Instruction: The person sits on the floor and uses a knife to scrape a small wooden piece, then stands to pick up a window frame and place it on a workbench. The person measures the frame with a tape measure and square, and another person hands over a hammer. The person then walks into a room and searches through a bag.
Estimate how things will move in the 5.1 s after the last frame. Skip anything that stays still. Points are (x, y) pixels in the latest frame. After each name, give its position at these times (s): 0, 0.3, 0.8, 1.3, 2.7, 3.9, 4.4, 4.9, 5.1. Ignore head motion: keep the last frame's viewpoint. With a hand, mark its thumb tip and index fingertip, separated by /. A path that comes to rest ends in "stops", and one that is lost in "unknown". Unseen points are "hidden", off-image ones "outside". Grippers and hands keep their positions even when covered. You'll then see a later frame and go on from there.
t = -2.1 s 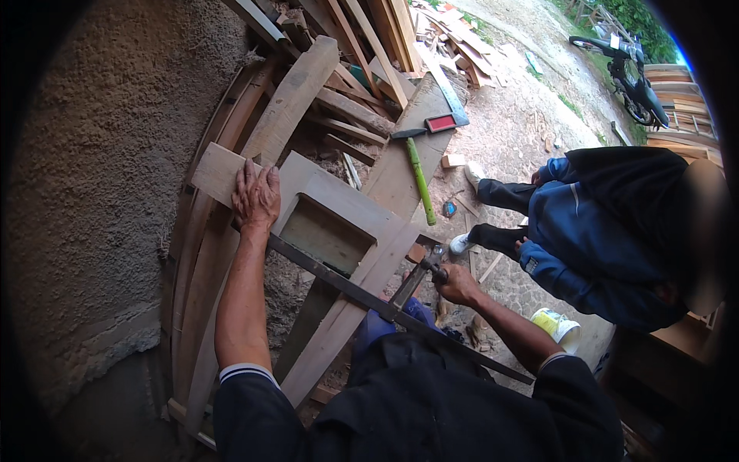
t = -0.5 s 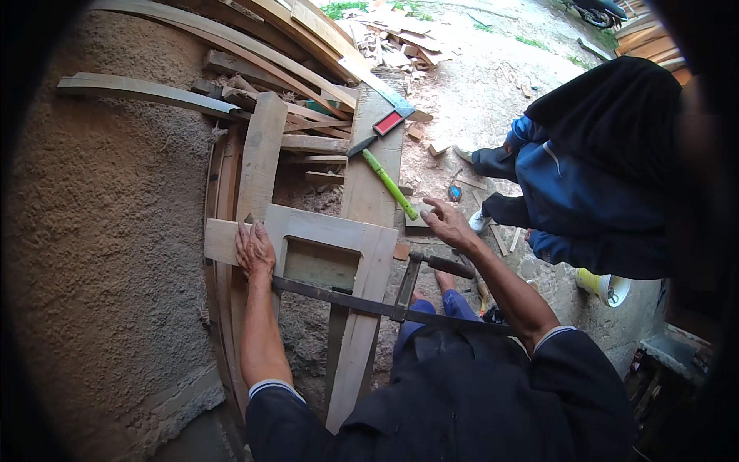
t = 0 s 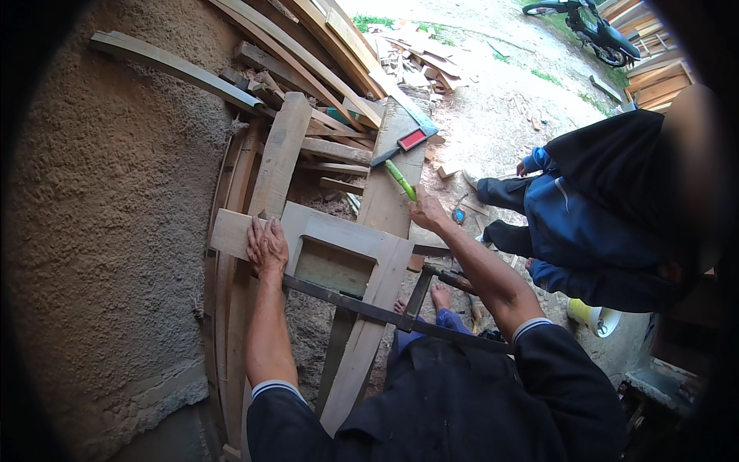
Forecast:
green-handled hammer: (401, 180) (444, 249) (450, 291) (452, 292) (403, 197) (398, 208) stops
left hand: (277, 223)/(269, 218) (277, 222)/(268, 218) (274, 219)/(265, 216) (275, 220)/(267, 216) (305, 230)/(274, 213) (304, 223)/(275, 210) (304, 223)/(274, 209) (292, 232)/(270, 215) (292, 254)/(269, 237)
right hand: (408, 204)/(414, 194) (444, 265)/(442, 261) (447, 295)/(437, 296) (440, 295)/(433, 300) (405, 209)/(407, 195) (444, 276)/(447, 263) (452, 288)/(457, 262) (466, 328)/(467, 311) (462, 335)/(463, 317)

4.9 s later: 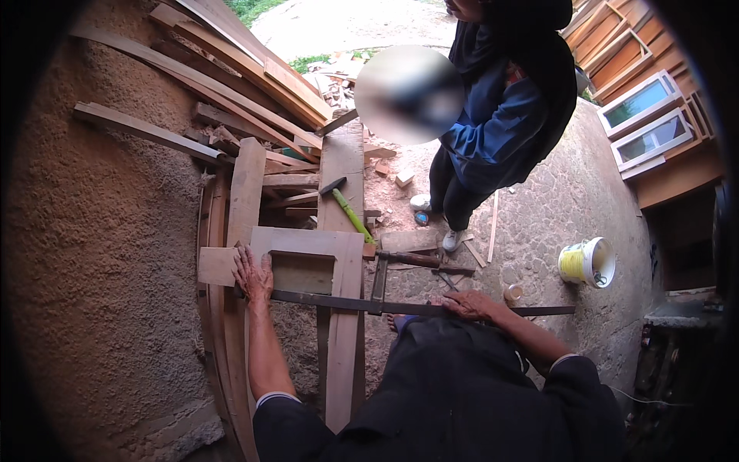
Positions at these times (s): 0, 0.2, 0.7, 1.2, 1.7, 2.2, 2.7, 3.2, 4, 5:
left hand: (266, 256)/(245, 246) (269, 275)/(248, 265) (360, 308)/(341, 288) (450, 310)/(456, 288) (448, 312)/(451, 297) (439, 309)/(441, 294) (529, 333)/(535, 318) (500, 332)/(491, 333) (634, 256)/(628, 255) (660, 224)/(654, 223)
right hand: (444, 306)/(444, 293) (443, 314)/(442, 299) (450, 322)/(449, 304) (481, 337)/(481, 323) (486, 357)/(486, 348) (501, 371)/(500, 364) (551, 376)/(550, 369) (569, 375)/(568, 370) (622, 338)/(619, 338) (651, 309)/(649, 311)

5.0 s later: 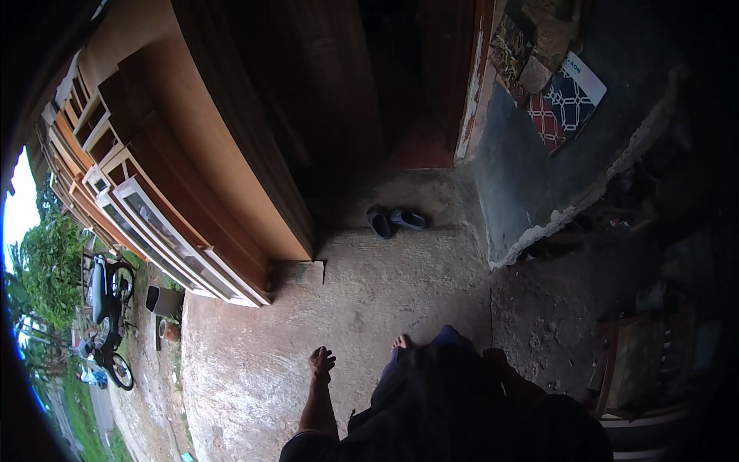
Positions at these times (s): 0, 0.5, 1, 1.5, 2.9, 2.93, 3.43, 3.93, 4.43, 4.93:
left hand: (324, 347)/(325, 348) (354, 291)/(353, 296) (366, 216)/(362, 219) (361, 137)/(361, 144) (351, 110)/(354, 113) (347, 110)/(350, 113) (323, 85)/(323, 89) (264, 50)/(259, 55) (331, 100)/(329, 106) (360, 101)/(358, 107)
right hand: (480, 359)/(482, 358) (472, 291)/(476, 295) (450, 155)/(448, 158) (440, 120)/(439, 125) (369, 77)/(370, 81) (366, 77)/(366, 81) (332, 74)/(334, 77) (305, 74)/(306, 77) stops

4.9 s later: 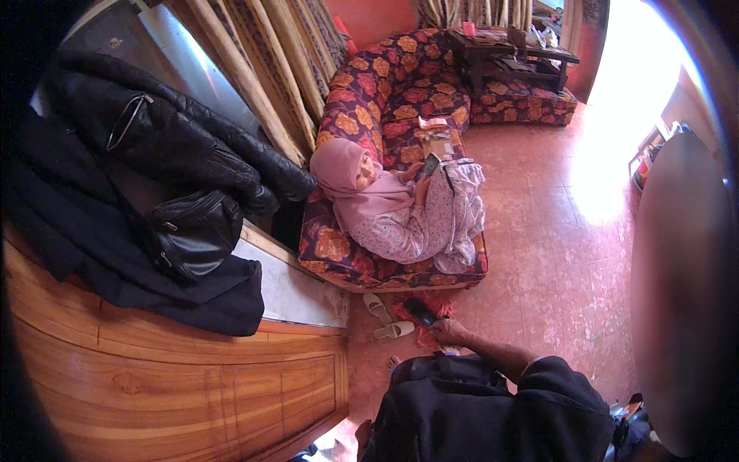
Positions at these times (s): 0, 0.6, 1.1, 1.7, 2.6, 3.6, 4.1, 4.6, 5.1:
small black leather shoulder bag: (194, 234) (194, 234) (187, 233) (190, 231) (195, 218) (200, 227) (190, 235) (183, 239) (174, 258)
left hand: (378, 421)/(370, 416) (288, 343)/(287, 336) (199, 273)/(177, 263) (196, 264)/(172, 253) (207, 254)/(190, 245) (191, 256)/(176, 256) (190, 264)/(179, 260) (171, 238)/(160, 215) (135, 275)/(128, 259)
right hand: (431, 331)/(431, 333) (354, 312)/(348, 306) (194, 242)/(175, 229) (190, 226)/(170, 219) (167, 169)/(161, 145) (141, 161)/(126, 150) (189, 220)/(175, 219) (189, 227)/(177, 226) (236, 208)/(230, 205)

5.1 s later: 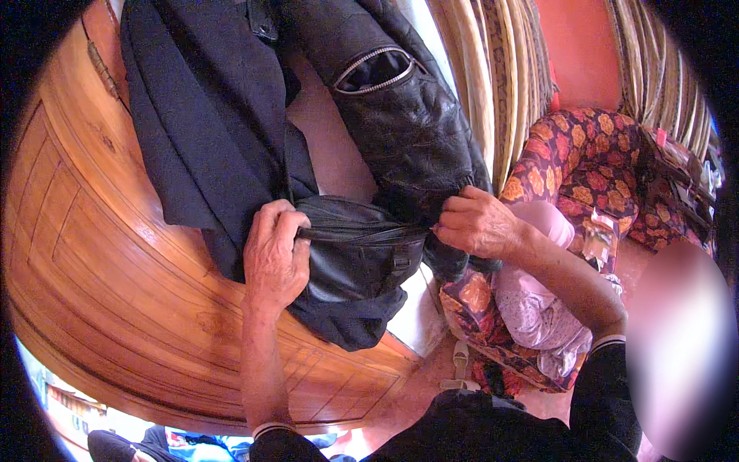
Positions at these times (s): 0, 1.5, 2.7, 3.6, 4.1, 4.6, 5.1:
small black leather shoulder bag: (356, 248) (353, 244) (373, 236) (377, 230) (374, 233) (374, 236) (383, 232)
folded pink-white paper: hidden (365, 281) (392, 254) (388, 319) (396, 300) stops
left hand: (298, 241)/(301, 221) (383, 316)/(386, 301) (396, 310)/(389, 288) (398, 316)/(394, 308) (392, 287)/(398, 281) (389, 288)/(390, 287) (391, 293)/(393, 291)
right hand: (450, 240)/(447, 233) (384, 275)/(372, 274) (393, 251)/(387, 248) (405, 259)/(396, 262) (405, 279)/(397, 276) (408, 271)/(398, 267) (405, 265)/(396, 264)

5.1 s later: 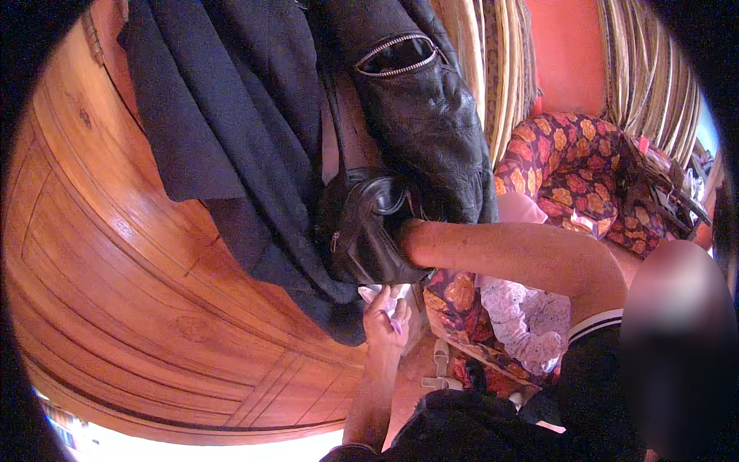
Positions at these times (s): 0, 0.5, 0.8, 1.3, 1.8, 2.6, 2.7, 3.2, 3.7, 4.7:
folded pink-white paper: (385, 303) (396, 302) (390, 304) (333, 289) (331, 288) (400, 283) (395, 282) (397, 292) (392, 312) (336, 279)
left hand: (381, 292)/(383, 289) (394, 283)/(397, 281) (397, 292)/(399, 284) (345, 271)/(332, 256) (341, 273)/(332, 263) (389, 265)/(398, 261) (386, 265)/(393, 266) (388, 275)/(386, 292) (399, 300)/(401, 301) (349, 264)/(329, 248)
right hand: (395, 263)/(385, 262) (399, 259)/(388, 260) (391, 249)/(378, 249) (372, 245)/(362, 249) (395, 251)/(377, 249) (386, 256)/(379, 253) (392, 255)/(384, 251) (403, 251)/(393, 247) (420, 223)/(401, 222) (338, 250)/(342, 236)

